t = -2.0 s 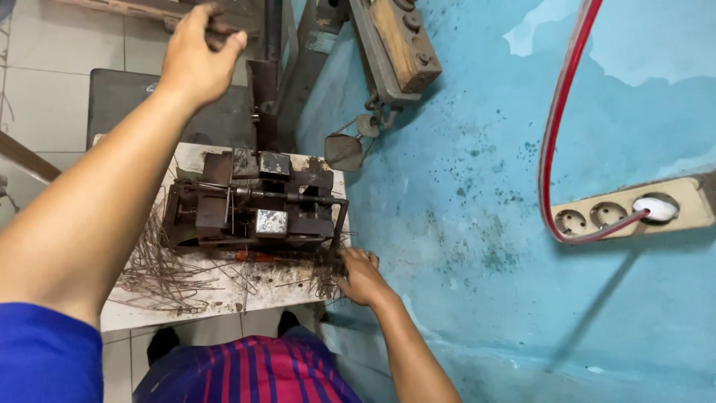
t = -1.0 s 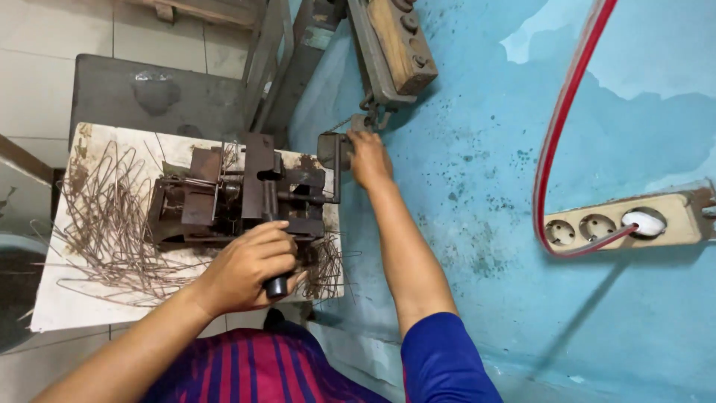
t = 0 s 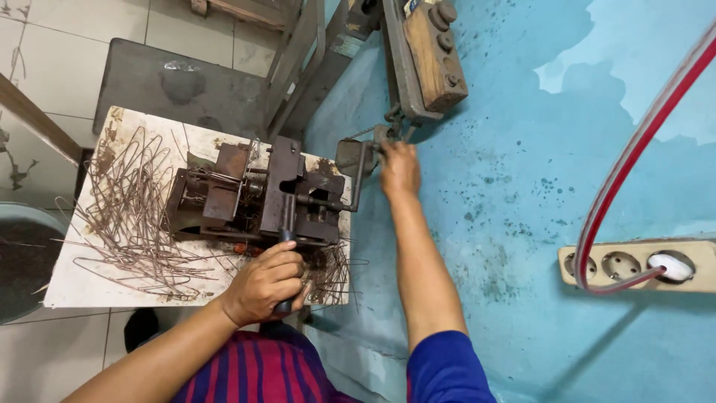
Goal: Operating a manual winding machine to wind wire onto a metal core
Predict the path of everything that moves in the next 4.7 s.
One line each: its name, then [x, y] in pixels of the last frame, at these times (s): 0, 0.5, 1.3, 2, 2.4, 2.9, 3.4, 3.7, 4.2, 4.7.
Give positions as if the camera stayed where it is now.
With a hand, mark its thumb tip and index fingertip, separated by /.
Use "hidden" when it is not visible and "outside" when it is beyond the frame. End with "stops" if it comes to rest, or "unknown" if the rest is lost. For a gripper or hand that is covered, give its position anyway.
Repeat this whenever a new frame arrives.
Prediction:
metal crank handle: [360, 170] [365, 233] [358, 239] [342, 245] [379, 216] [381, 262] [372, 252] [366, 249] [327, 238] [327, 238]
hinged press lever with black handle: [286, 218] [287, 217] [285, 219] [288, 218] [286, 219] [319, 174] [300, 82] [300, 68] stops
left hand: [308, 297]/[299, 290] [302, 294]/[291, 293] [306, 289]/[287, 294] [303, 304]/[295, 292] [308, 305]/[295, 292] [355, 162]/[333, 156] [294, 101]/[293, 54] [254, 196]/[247, 199] [171, 193]/[181, 174] [116, 279]/[115, 263]
right hand: [375, 163]/[380, 148] [393, 279]/[392, 263] [388, 287]/[384, 276] [340, 293]/[342, 281] [400, 235]/[400, 222] [380, 302]/[385, 289] [357, 285]/[364, 276] [354, 282]/[362, 272] [276, 295]/[280, 280] [158, 281]/[171, 270]

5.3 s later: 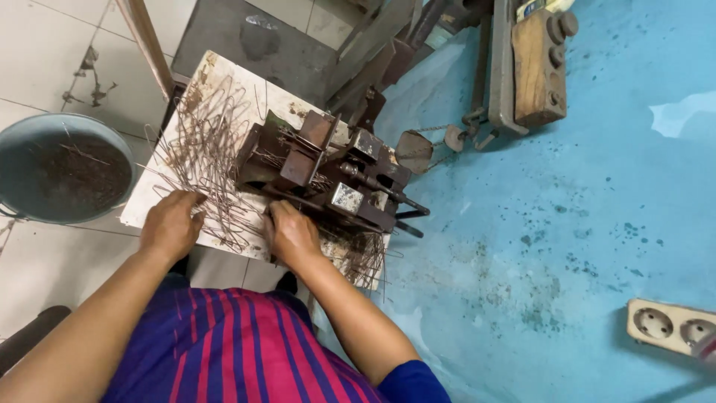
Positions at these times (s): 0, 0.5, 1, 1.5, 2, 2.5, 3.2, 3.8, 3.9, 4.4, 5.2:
thin bent wire: hidden hidden hidden hidden hidden [222, 208] [326, 213] [332, 201] [334, 200] [341, 166] [327, 164]
left hand: [201, 215]/[202, 200] [210, 219]/[214, 205] [209, 220]/[214, 206] [210, 213]/[211, 206] [208, 217]/[211, 208] [205, 214]/[210, 205] [323, 213]/[332, 214] [312, 177]/[309, 185] [314, 178]/[310, 184] [321, 190]/[328, 158] [322, 179]/[319, 173]
right hand: [264, 219]/[270, 211] [265, 220]/[263, 215] [277, 227]/[280, 226] [235, 261]/[246, 246] [256, 253]/[259, 250] [286, 243]/[291, 240] [329, 219]/[336, 201] [357, 232]/[357, 229] [369, 223]/[370, 221] [371, 180]/[371, 177] [314, 220]/[319, 212]

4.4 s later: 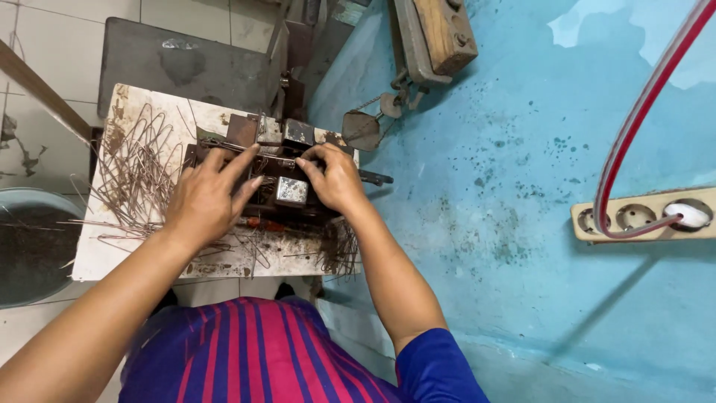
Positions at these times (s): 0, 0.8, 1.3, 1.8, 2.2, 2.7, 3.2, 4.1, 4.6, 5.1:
metal crank handle: [373, 178] [373, 178] [372, 181] [372, 140] [360, 190] [359, 192] [368, 211] [372, 138] [363, 206] [363, 145]
hinged press lever with black handle: [302, 27] [302, 27] [302, 27] [302, 27] [302, 27] [302, 27] [307, 28] [303, 181] stops
left hand: [255, 184]/[254, 152] [262, 176]/[258, 171] [253, 176]/[260, 159] [252, 177]/[271, 137] [255, 178]/[274, 138] [268, 159]/[273, 118] outside [331, 248]/[323, 239] [330, 247]/[318, 241] [329, 244]/[315, 242]
right hand: [304, 161]/[304, 159] [258, 215]/[262, 207] [357, 191]/[365, 190] [355, 187]/[373, 144] [353, 201]/[355, 194] [350, 222]/[352, 195] [364, 259]/[367, 230] [381, 120]/[386, 103] [359, 253]/[357, 234] [374, 132]/[377, 125]

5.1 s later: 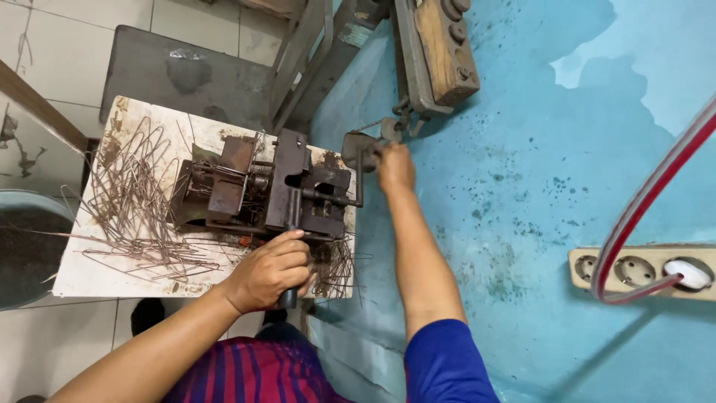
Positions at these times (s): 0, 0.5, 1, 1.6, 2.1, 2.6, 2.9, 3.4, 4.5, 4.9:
metal crank handle: [360, 175] [364, 194] [338, 221] [340, 199] [372, 235] [413, 287] [389, 264] [361, 224] stops
hinged press lever with black handle: [293, 210] [293, 211] [292, 209] [290, 209] [295, 209] [326, 113] [310, 78] [309, 58] stops
thin bent wire: hidden hidden hidden hidden hidden hidden hidden hidden [194, 252] [272, 250]
left hand: [317, 283]/[302, 279] [317, 283]/[299, 280] [315, 286]/[299, 278] [315, 277]/[297, 276] [321, 280]/[303, 275] [371, 99]/[336, 95] [327, 77]/[313, 30] [254, 179]/[258, 158] [158, 257]/[157, 240] [267, 266]/[273, 242]
right hand: [372, 160]/[376, 153] [412, 240]/[413, 220] [350, 285]/[351, 266] [345, 222]/[347, 215] [374, 267]/[385, 271] [374, 271]/[379, 291] [353, 271]/[368, 260] [339, 269]/[355, 252] [249, 266]/[251, 262] [282, 257]/[282, 237]

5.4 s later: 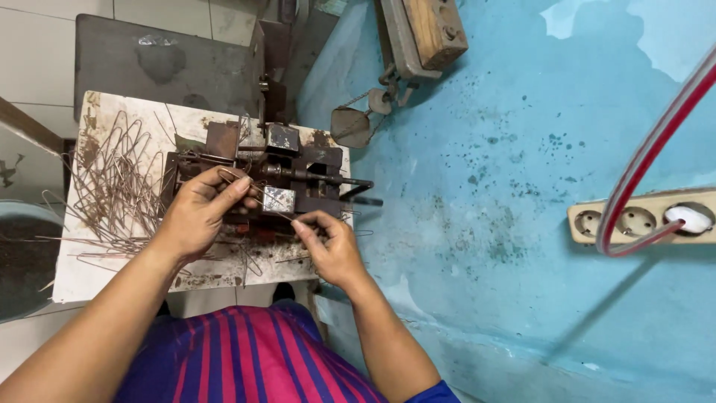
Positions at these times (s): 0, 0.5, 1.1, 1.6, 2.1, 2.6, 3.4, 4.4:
metal crank handle: [357, 193] [357, 193] [357, 193] [357, 193] [366, 189] [358, 177] [356, 201] [388, 137]
hinged press lever with black handle: [282, 28] [282, 28] [282, 28] [282, 28] [282, 28] [282, 28] [282, 28] [305, 101]
thin bent wire: [260, 199] [254, 165] [254, 172] [250, 168] hidden hidden hidden hidden
left hand: [247, 182]/[253, 184] [220, 178]/[212, 154] [256, 188]/[251, 166] [234, 180]/[241, 176] [232, 183]/[241, 174] [234, 188]/[254, 144] [235, 142]/[230, 100] [349, 93]/[332, 88]
right hand: [298, 223]/[294, 224] [297, 167]/[300, 168] [283, 180]/[284, 180] [331, 206]/[332, 200] [353, 192]/[355, 184] [345, 197]/[345, 162] [333, 238]/[335, 214] [396, 119]/[403, 107]

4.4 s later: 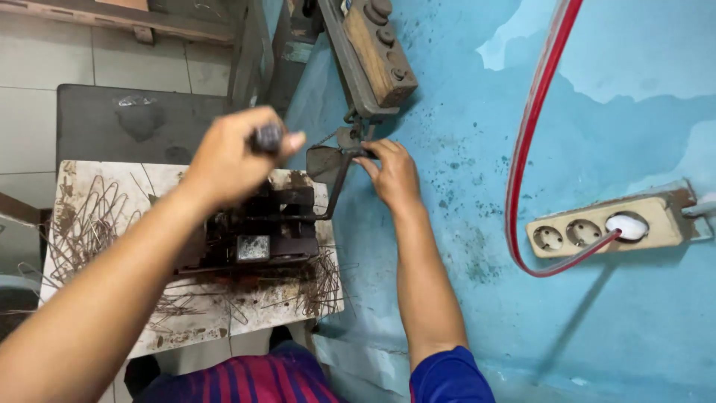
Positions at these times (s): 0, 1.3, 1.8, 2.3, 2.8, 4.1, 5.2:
metal crank handle: [338, 185] [312, 216] [309, 196] [300, 256] [310, 188] [331, 230] [339, 264]
hinged press lever with black handle: [262, 157] [257, 241] [257, 240] [258, 242] [258, 238] [259, 243] [242, 94]
left hand: [298, 148]/[283, 145] [290, 300]/[276, 297] [290, 296]/[273, 300] [291, 301]/[274, 300] [290, 299]/[272, 299] [296, 298]/[282, 292] [215, 213]/[213, 212]
right hand: [356, 160]/[361, 148] [322, 208]/[327, 208] [370, 187]/[374, 169] [331, 309]/[332, 295] [330, 177]/[329, 158] [372, 208]/[377, 198] [350, 292]/[350, 282]

